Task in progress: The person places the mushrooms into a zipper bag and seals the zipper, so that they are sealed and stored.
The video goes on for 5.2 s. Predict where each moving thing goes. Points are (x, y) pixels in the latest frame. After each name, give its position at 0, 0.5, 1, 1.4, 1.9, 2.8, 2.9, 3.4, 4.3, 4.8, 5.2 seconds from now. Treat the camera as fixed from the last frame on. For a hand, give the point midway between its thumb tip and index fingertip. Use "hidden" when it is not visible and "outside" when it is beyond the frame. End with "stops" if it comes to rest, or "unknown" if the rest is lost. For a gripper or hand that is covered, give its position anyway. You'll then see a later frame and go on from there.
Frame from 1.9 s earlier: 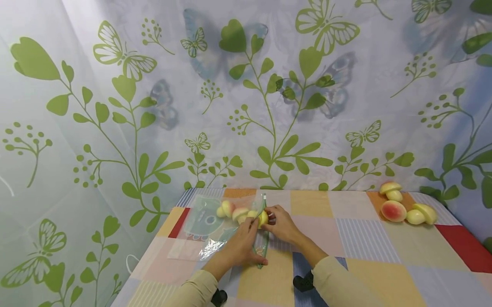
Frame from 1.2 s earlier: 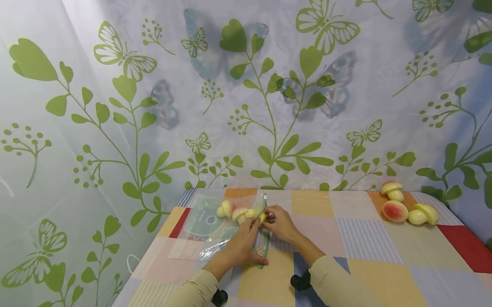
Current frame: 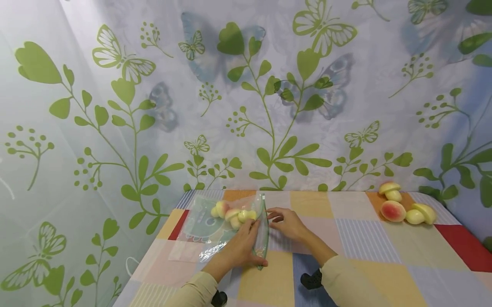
right hand: (272, 218) (281, 217) (293, 215) (302, 214) (313, 214) (341, 213) (345, 212) (364, 210) (409, 203) (430, 202) unknown

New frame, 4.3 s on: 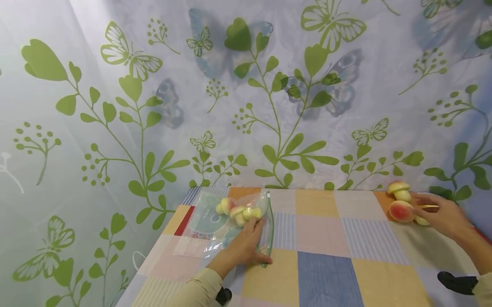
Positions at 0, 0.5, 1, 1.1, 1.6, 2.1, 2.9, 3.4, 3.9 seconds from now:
yellow toy mushroom with reddish cap: (425, 216) (425, 216) (427, 215) (428, 215) (430, 215) (439, 214) (440, 210) (431, 208) (413, 209)
right hand: (419, 203) (441, 203) unknown

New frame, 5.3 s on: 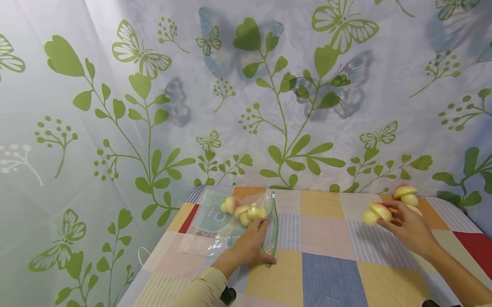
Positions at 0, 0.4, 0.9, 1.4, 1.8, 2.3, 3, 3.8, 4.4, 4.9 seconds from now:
yellow toy mushroom with reddish cap: (377, 214) (366, 214) (354, 216) (345, 215) (336, 214) (316, 215) (294, 215) (277, 218) (273, 219) (270, 218)
right hand: (384, 213) (373, 214) (360, 215) (351, 214) (342, 213) (323, 214) (299, 214) (281, 216) stops

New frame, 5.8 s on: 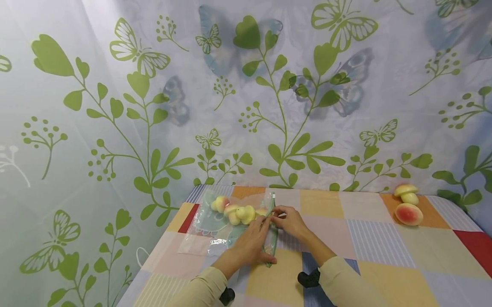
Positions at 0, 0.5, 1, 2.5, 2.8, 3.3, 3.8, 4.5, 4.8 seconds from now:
right hand: (273, 216) (274, 215) (273, 216) (297, 214) (306, 212) (329, 209) (359, 203) (382, 198) (396, 197)

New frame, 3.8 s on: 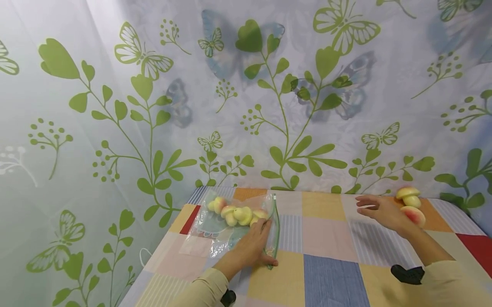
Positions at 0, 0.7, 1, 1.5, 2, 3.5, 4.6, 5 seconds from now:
yellow toy mushroom with reddish cap: (414, 216) (414, 216) (414, 216) (407, 218) (409, 218) (407, 216) (376, 214) (364, 214)
right hand: (361, 206) (384, 201) (398, 200) (418, 205) (421, 208) (415, 214) (384, 213) (370, 215)

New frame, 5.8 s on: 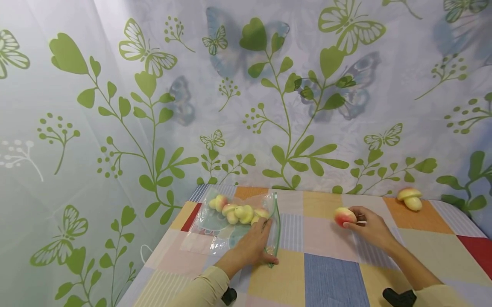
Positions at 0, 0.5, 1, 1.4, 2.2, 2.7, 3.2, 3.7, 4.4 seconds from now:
yellow toy mushroom with reddish cap: (344, 217) (331, 219) (323, 221) (313, 222) (287, 224) (278, 224) (275, 222) (273, 221) (268, 219)
right hand: (350, 219) (338, 221) (329, 223) (319, 225) (294, 228) (283, 228) (281, 224) (279, 222) (275, 223)

